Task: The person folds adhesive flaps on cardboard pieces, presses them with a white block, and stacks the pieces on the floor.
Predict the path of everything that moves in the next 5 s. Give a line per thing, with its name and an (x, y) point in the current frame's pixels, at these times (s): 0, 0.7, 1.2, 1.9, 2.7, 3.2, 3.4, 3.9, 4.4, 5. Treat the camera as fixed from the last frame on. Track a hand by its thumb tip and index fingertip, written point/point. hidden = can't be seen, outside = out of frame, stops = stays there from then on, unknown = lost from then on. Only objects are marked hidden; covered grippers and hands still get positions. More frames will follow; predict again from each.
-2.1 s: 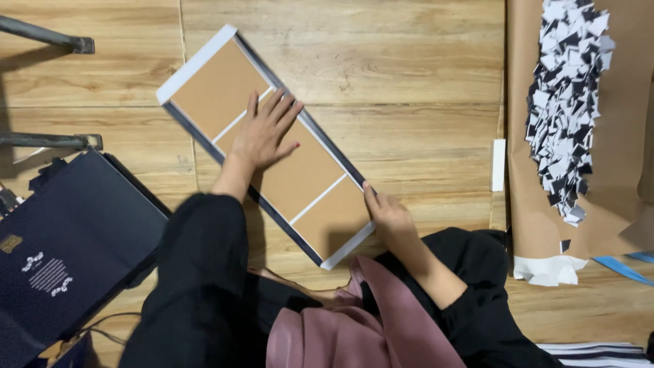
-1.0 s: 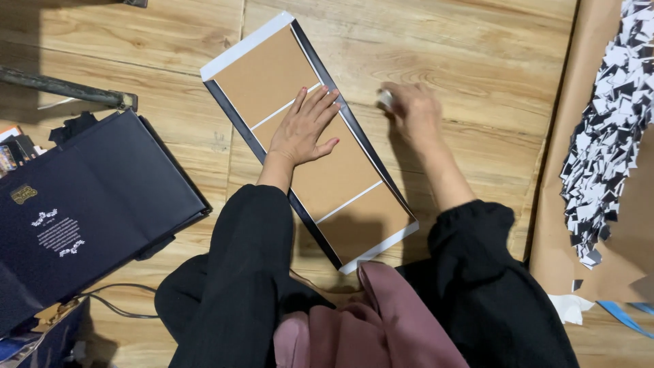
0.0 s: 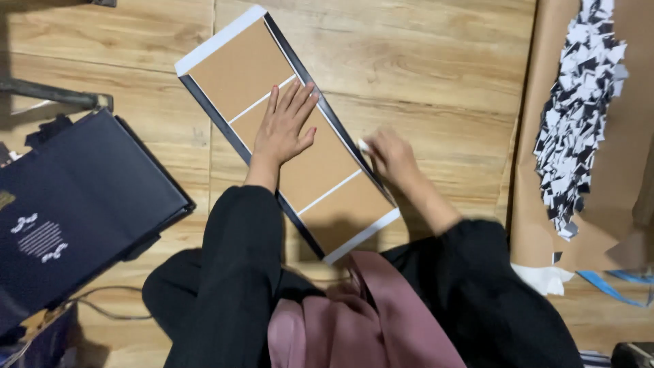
three-panel cardboard cover with dark edges: (288, 138) (285, 142) (286, 144) (290, 140) (293, 144) (293, 151) (292, 146) (294, 144) (285, 143) (291, 142)
small white block: (366, 147) (372, 207) (333, 123) (325, 98) (293, 45) (274, 34) (275, 8) (301, 60) (375, 218) (281, 25)
left hand: (316, 132)/(320, 96) (314, 130)/(321, 95) (307, 126)/(318, 100) (308, 123)/(309, 85) (310, 123)/(313, 104) (309, 125)/(313, 101) (308, 125)/(313, 100) (311, 124)/(314, 99) (309, 122)/(317, 92) (317, 146)/(293, 106)
right hand: (361, 149)/(365, 149) (372, 203)/(376, 204) (336, 131)/(344, 129) (325, 108)/(335, 107) (295, 56)/(301, 52) (277, 36)/(282, 28) (274, 18)/(281, 9) (301, 63)/(308, 58) (374, 217)/(382, 219) (270, 37)/(280, 35)

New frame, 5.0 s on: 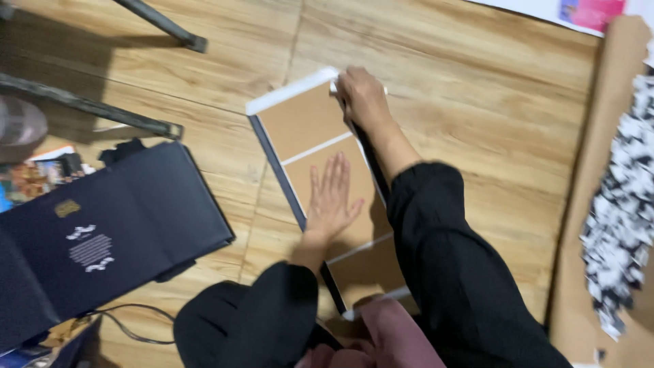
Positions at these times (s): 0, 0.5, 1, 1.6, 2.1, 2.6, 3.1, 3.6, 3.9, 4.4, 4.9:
three-panel cardboard cover with dark edges: (339, 194) (338, 198) (337, 196) (333, 206) (335, 206) (344, 196) (351, 204) stops
small white block: (347, 88) (399, 235) (364, 155) (513, 272) (507, 265) (507, 265) (507, 265) (489, 251) (459, 172) (446, 253) (456, 170)
left hand: (363, 200)/(347, 162) (363, 201)/(345, 163) (362, 199)/(342, 159) (320, 283)/(342, 224) (349, 278)/(345, 216) (389, 265)/(382, 220) (411, 265)/(474, 227) (425, 259)/(456, 223) (424, 259)/(454, 222) (424, 262)/(455, 216) (426, 262)/(455, 211)
right hand: (336, 96)/(345, 97) (399, 232)/(403, 233) (371, 154)/(376, 154) (464, 263)/(477, 252) (424, 224)/(442, 222) (430, 238)/(454, 221) (445, 241)/(452, 229) (495, 252)/(504, 251) (463, 184)/(466, 176) (451, 266)/(454, 266) (460, 185)/(466, 184)

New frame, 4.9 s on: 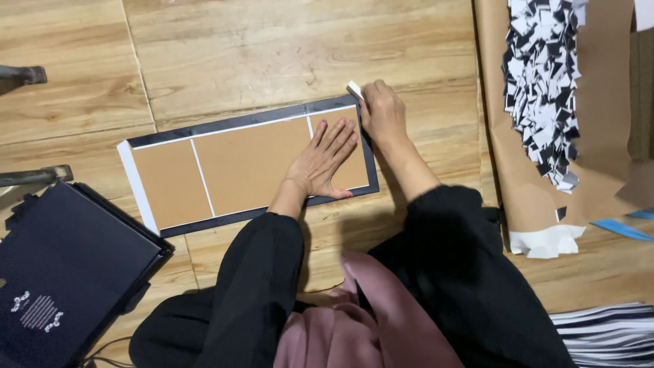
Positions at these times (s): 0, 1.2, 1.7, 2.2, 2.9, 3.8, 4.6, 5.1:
three-panel cardboard cover with dark edges: (252, 165) (262, 176) (308, 132) (275, 193) (252, 168) (241, 185) (234, 194) (234, 191)
small white block: (356, 91) (463, 131) (458, 127) (458, 127) (458, 127) (360, 104) (360, 198) (316, 100)
left hand: (355, 194)/(360, 133) (320, 159)/(304, 108) (280, 104)/(237, 107) (214, 207)/(175, 232) (340, 179)/(349, 160) (335, 165)/(351, 143) (331, 166)/(345, 137) (327, 167)/(321, 126)
right hand: (361, 105)/(365, 101) (426, 163)/(450, 135) (446, 143)/(425, 133) (378, 166)/(378, 154) (353, 184)/(368, 170) (369, 113)/(370, 105) (374, 207)/(365, 200) (329, 118)/(327, 111)

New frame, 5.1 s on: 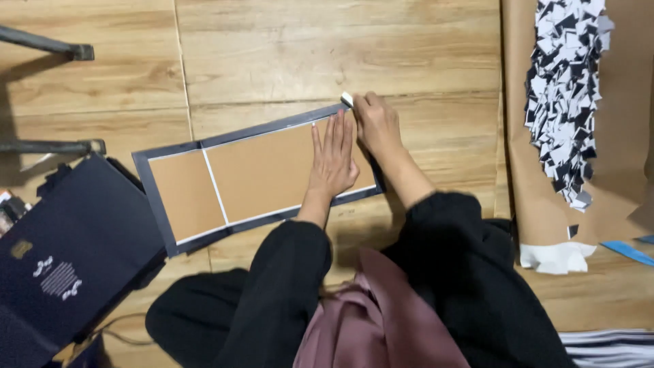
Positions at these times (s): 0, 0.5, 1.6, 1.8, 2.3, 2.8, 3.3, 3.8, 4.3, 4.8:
three-panel cardboard cover with dark edges: (262, 178) (264, 181) (265, 176) (267, 177) (265, 181) (266, 179) (274, 168) (254, 201) (266, 173) (333, 124)
small white block: (348, 100) (413, 131) (371, 98) (365, 110) (381, 194) (360, 112) (376, 186) (400, 190) (422, 194) (444, 198)
left hand: (352, 165)/(353, 124) (354, 166)/(373, 131) (356, 141)/(357, 110) (356, 140)/(356, 108) (349, 140)/(360, 118) (352, 142)/(355, 125) (343, 136)/(354, 115) (244, 232)/(206, 235) (266, 211)/(265, 214) (283, 156)/(265, 145)
right hand: (360, 118)/(358, 111) (412, 133)/(418, 122) (373, 111)/(372, 100) (374, 119)/(372, 116) (388, 200)/(386, 195) (371, 123)/(365, 112) (385, 198)/(382, 187) unknown

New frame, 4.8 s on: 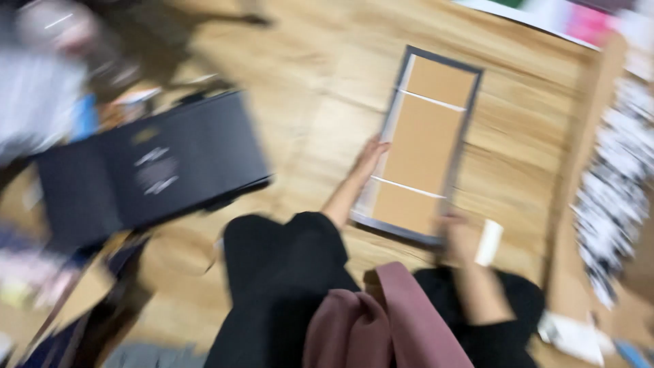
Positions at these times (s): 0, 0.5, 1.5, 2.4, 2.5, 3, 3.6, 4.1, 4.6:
three-panel cardboard cover with dark edges: (421, 146) (388, 157) (389, 161) (389, 153) (389, 154) (389, 157) (392, 163) stops
small white block: (489, 242) (485, 240) (460, 168) (445, 137) (384, 199) (377, 206) (353, 236) (331, 231) (350, 252)
left hand: (371, 156)/(356, 144) (388, 212)/(391, 185) (375, 202)/(367, 161) (374, 200)/(368, 158) (367, 190)/(368, 159) (364, 191)/(367, 161) (359, 184)/(368, 159) (340, 190)/(357, 164) (341, 188)/(358, 164)
right hand: (447, 224)/(441, 219) (476, 244)/(501, 243) (458, 179)/(461, 177) (449, 156)/(445, 153) (390, 205)/(383, 214) (392, 219)/(387, 220) (362, 247)/(359, 237) (341, 229)/(335, 225) (364, 256)/(358, 251)

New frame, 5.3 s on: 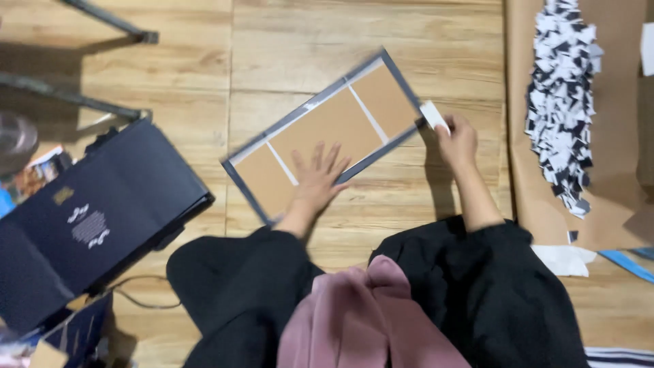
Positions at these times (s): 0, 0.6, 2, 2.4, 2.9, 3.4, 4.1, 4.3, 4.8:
three-panel cardboard cover with dark edges: (324, 140) (304, 146) (323, 122) (322, 121) (322, 128) (317, 142) (306, 143) (303, 144) (305, 139)
small white block: (434, 118) (398, 144) (337, 213) (342, 195) (344, 139) (436, 104) (420, 97) (388, 99) (340, 143)
left hand: (350, 185)/(350, 159) (368, 194)/(353, 153) (321, 204)/(317, 141) (322, 204)/(318, 140) (322, 205)/(319, 143) (256, 183)/(288, 165) (343, 159)/(329, 127) (343, 161)/(329, 129) (296, 168)/(281, 137)
right hand: (438, 126)/(444, 120) (407, 160)/(406, 160) (355, 217)/(343, 209) (349, 204)/(349, 202) (352, 141)/(354, 150) (435, 119)/(442, 99) (426, 106)/(427, 98) (399, 109)/(396, 108) (348, 171)/(352, 164)

